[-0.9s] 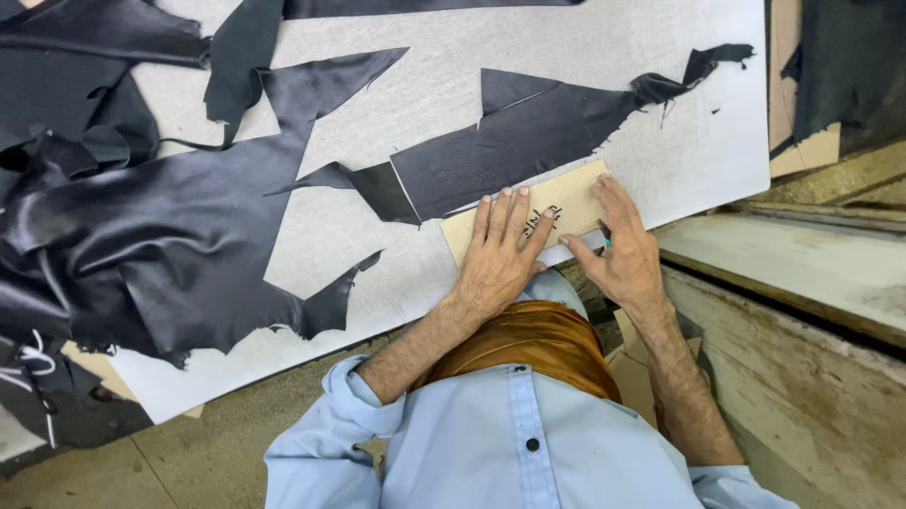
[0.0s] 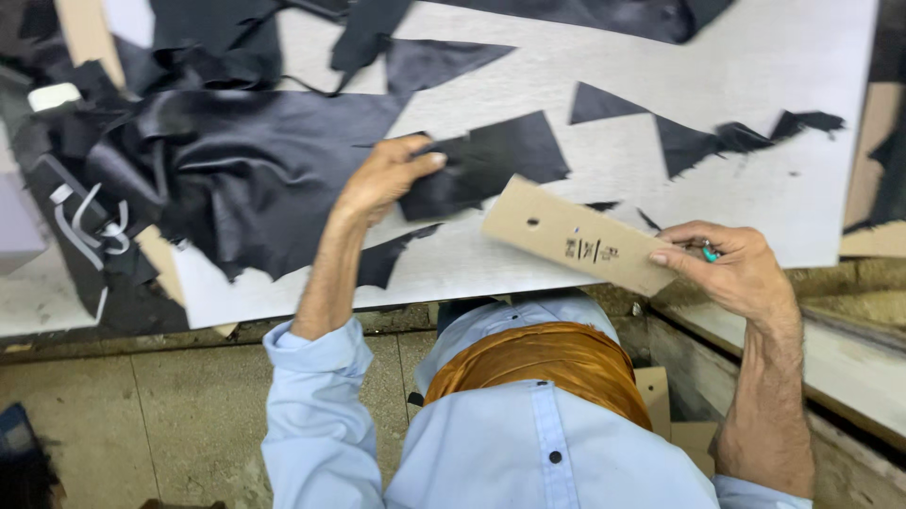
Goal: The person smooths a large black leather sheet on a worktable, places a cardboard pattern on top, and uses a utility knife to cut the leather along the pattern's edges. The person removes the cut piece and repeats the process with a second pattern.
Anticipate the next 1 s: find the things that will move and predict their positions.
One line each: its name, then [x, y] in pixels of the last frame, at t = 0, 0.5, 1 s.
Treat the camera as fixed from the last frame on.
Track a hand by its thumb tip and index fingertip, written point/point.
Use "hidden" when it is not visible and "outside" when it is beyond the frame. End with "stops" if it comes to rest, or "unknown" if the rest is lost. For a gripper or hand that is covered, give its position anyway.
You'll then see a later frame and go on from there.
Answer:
tan cardboard pattern with writing: [580, 238] [334, 249] hidden
teal-handled utility knife: [706, 253] [529, 198] [521, 223]
curled black leather scrap strip: [453, 155] [460, 148] [486, 156]
left hand: [445, 162]/[447, 168] [292, 238]/[311, 215] unknown
right hand: [659, 258]/[659, 242] [496, 198]/[503, 183] [493, 215]/[507, 215]

